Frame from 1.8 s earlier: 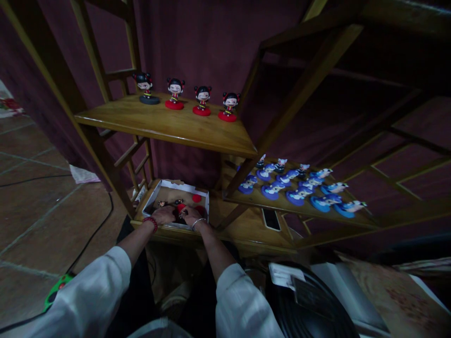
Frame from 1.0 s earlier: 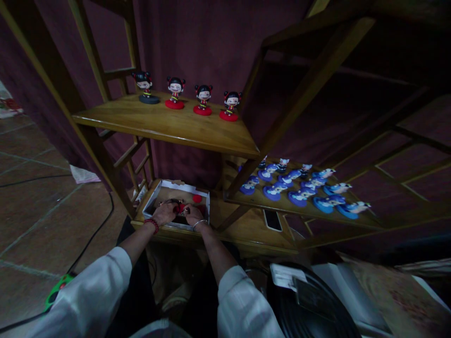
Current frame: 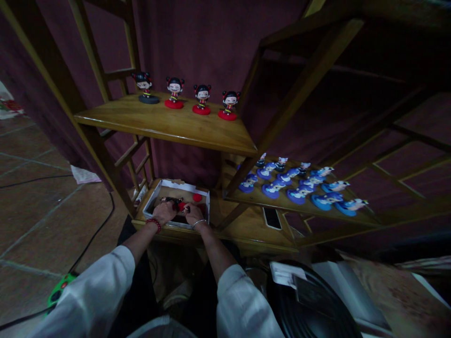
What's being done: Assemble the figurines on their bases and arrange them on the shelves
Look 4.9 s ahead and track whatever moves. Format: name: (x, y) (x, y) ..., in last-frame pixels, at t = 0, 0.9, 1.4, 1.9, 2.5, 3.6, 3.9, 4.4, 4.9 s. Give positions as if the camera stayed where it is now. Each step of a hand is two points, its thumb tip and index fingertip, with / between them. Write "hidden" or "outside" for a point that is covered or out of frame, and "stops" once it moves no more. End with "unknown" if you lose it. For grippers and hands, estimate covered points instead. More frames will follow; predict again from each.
left hand: (176, 209)/(174, 208) (177, 210)/(183, 202) stops

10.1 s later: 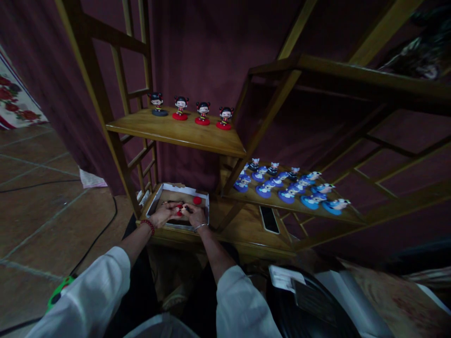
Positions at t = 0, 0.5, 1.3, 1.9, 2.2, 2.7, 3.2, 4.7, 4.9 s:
black-haired figurine in red outfit: (185, 209) (183, 205) (183, 203) (182, 205) (181, 206) (180, 205) (177, 201) (157, 176) (155, 173)
round red base: (178, 209) (177, 207) (179, 206) (179, 210) (179, 210) (178, 210) (175, 208) (154, 186) (152, 182)
left hand: (181, 210)/(183, 207) (179, 208)/(181, 203) (179, 206)/(181, 201) (179, 210)/(179, 204) (180, 212)/(180, 204) (177, 211)/(176, 205) (175, 211)/(176, 201) (150, 189)/(156, 177) (149, 186)/(153, 175)
right hand: (183, 211)/(181, 207) (182, 210)/(184, 200) (182, 210)/(185, 199) (181, 212)/(183, 200) (181, 212)/(183, 202) (180, 213)/(181, 202) (177, 209)/(178, 199) (156, 193)/(161, 178) (152, 191)/(159, 175)

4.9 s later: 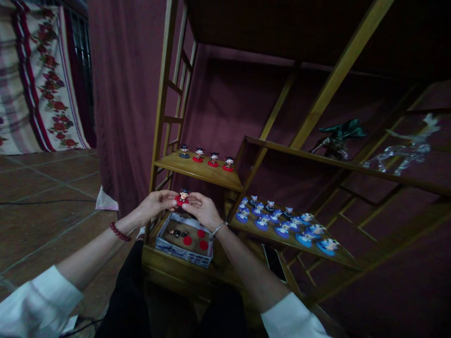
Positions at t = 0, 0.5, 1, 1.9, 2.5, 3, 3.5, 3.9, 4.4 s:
black-haired figurine in red outfit: (183, 195) (181, 186) (180, 175) (183, 155) (182, 152) stops
round red base: (180, 201) (179, 191) (177, 181) (182, 163) (180, 160) stops
left hand: (179, 203)/(180, 197) (177, 192)/(176, 188) (176, 181)/(174, 178) (180, 164)/(179, 161) (174, 162)/(180, 157) (179, 164)/(179, 161) (178, 161)/(178, 160) (178, 160)/(179, 158) (177, 164)/(180, 161)
right hand: (181, 206)/(185, 197) (178, 197)/(182, 190) (177, 186)/(180, 181) (180, 166)/(183, 158) (179, 162)/(184, 153) stops

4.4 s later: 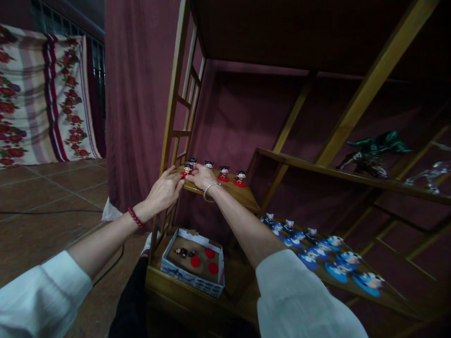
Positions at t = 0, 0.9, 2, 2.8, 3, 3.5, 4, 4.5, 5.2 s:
right hand: (186, 177)/(190, 170) (187, 179)/(190, 170) (189, 176)/(191, 171) (199, 180)/(192, 170) (199, 180)/(192, 170) (200, 180)/(193, 171) (201, 180)/(195, 172) (200, 179)/(196, 170) (202, 176)/(198, 173)

